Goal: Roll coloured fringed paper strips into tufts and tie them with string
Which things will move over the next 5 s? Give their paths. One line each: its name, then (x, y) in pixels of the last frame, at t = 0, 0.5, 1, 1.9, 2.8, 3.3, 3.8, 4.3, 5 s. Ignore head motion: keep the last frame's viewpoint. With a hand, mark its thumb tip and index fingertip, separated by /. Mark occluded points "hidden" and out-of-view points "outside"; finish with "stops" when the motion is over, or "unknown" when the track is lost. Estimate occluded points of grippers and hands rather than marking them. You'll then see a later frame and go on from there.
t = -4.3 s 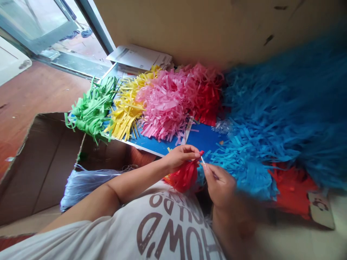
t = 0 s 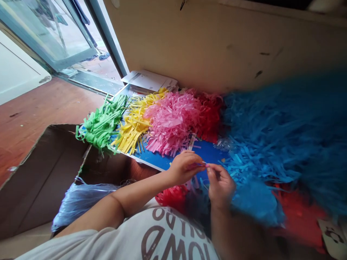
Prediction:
pink fringed paper tuft: (195, 176) (189, 180) (189, 180) (194, 182) (199, 187) (178, 188) (187, 185) stops
thin white string: hidden hidden (205, 166) (205, 171) (290, 237) (195, 211) (143, 197) stops
left hand: (206, 170)/(205, 166) (208, 172)/(202, 167) (204, 163)/(201, 161) (207, 173)/(202, 162) (247, 227)/(247, 227) (186, 216)/(185, 222) (144, 122)/(146, 117) (141, 128)/(137, 122) (141, 117)/(142, 119)
right hand: (208, 166)/(206, 166) (209, 166)/(207, 166) (208, 170)/(201, 171) (206, 172)/(203, 178) unknown

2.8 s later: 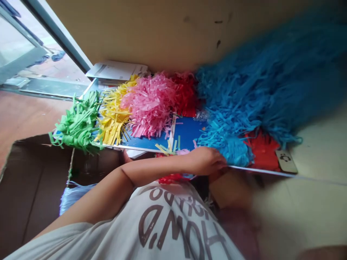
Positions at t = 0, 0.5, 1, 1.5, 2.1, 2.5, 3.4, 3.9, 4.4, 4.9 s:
pink fringed paper tuft: (184, 154) (170, 164) (185, 169) stops
yellow fringed paper strip: hidden hidden hidden hidden (123, 112) (117, 102) (67, 26) (187, 121) (191, 133) (188, 131)
thin white string: (260, 171) (187, 179) (140, 184) stops
left hand: (221, 165)/(222, 166) (180, 180)/(180, 184) (122, 112)/(124, 108) (121, 120)/(115, 115) (118, 108)/(119, 111) (109, 99)/(107, 97) (70, 32)/(71, 40) (177, 134)/(181, 133) (185, 142)/(185, 142) (176, 135)/(174, 135)

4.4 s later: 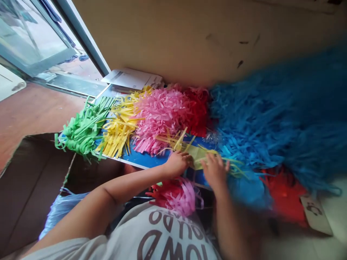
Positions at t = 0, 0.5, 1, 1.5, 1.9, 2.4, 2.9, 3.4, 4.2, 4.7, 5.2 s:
yellow fringed paper strip: (198, 157) (195, 154) (196, 154) (196, 153) (197, 152) (197, 152) (195, 150) (193, 152) (192, 153) (194, 151) (192, 153)
left hand: (190, 166)/(190, 165) (181, 157)/(180, 156) (188, 155)/(186, 156) (188, 149)/(184, 151) (187, 147)/(184, 150) (187, 148)/(185, 148) (191, 155)/(188, 153) (183, 153)/(183, 153) (182, 150)/(179, 150) (189, 152)/(186, 153) (183, 152)/(183, 154)
right hand: (204, 161)/(206, 156) (202, 165)/(199, 165) (203, 161)/(202, 163) (204, 151)/(206, 155) (205, 149)/(207, 149) (206, 148)/(207, 148) (199, 155)/(198, 156) (203, 155)/(202, 158) (201, 151)/(206, 156) (198, 152)/(198, 155) (202, 155)/(201, 158)

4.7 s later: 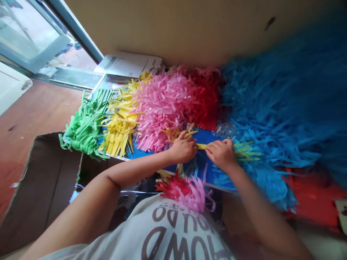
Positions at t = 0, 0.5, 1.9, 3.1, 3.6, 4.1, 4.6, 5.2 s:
yellow fringed paper strip: (202, 147) (200, 150) (199, 150) (199, 151) (200, 150) (203, 142) (194, 173) (196, 152)
left hand: (196, 149)/(193, 149) (190, 149)/(190, 150) (196, 149)/(192, 149) (189, 148)/(187, 148) (197, 152)/(195, 151) (201, 145)/(200, 143) (200, 152)/(203, 149) (207, 157)/(205, 152)
right hand: (207, 149)/(207, 151) (211, 152)/(210, 154) (204, 148)/(204, 151) (211, 150)/(213, 153) (202, 150)/(203, 152) (206, 145)/(205, 144) (208, 158)/(202, 145) (214, 152)/(214, 152)

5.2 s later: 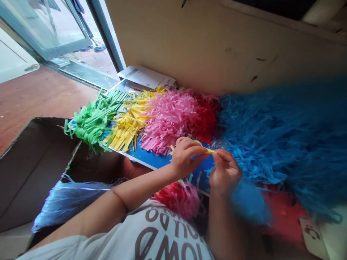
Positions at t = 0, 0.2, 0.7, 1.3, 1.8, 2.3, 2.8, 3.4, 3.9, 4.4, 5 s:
yellow fringed paper strip: (200, 151) (200, 153) (187, 170) (177, 169) (177, 174) (177, 179) (178, 178) (178, 178) (179, 177) (175, 182) (168, 184)
left hand: (209, 155)/(207, 152) (207, 156)/(205, 154) (203, 168)/(203, 170) (196, 149)/(195, 157) (199, 160)/(197, 159) (196, 161)/(195, 162) (198, 164)/(198, 164) (198, 162)/(197, 162) (200, 167)/(200, 168) (199, 169)/(199, 170) (195, 177)/(197, 176)
right hand: (213, 153)/(213, 154) (214, 156)/(214, 157) (206, 170)/(206, 171) (210, 153)/(208, 153) (201, 162)/(206, 158) (198, 163)/(203, 161) (199, 165)/(203, 162) (201, 165)/(204, 162) (201, 167)/(204, 165) (202, 169)/(205, 166) (200, 176)/(201, 175)

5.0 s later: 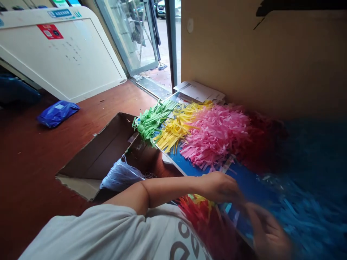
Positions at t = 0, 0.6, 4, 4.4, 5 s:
yellow fringed paper strip: (205, 199) (209, 200) (212, 223) (225, 224) (211, 206)
thin white string: hidden (240, 201) outside outside (242, 195)
left hand: (241, 207)/(243, 206) (236, 200)/(236, 195) (240, 237)/(225, 227) (249, 218)/(241, 212) (230, 189)/(225, 187)
right hand: (249, 209)/(248, 208) (245, 203)/(242, 203) unknown

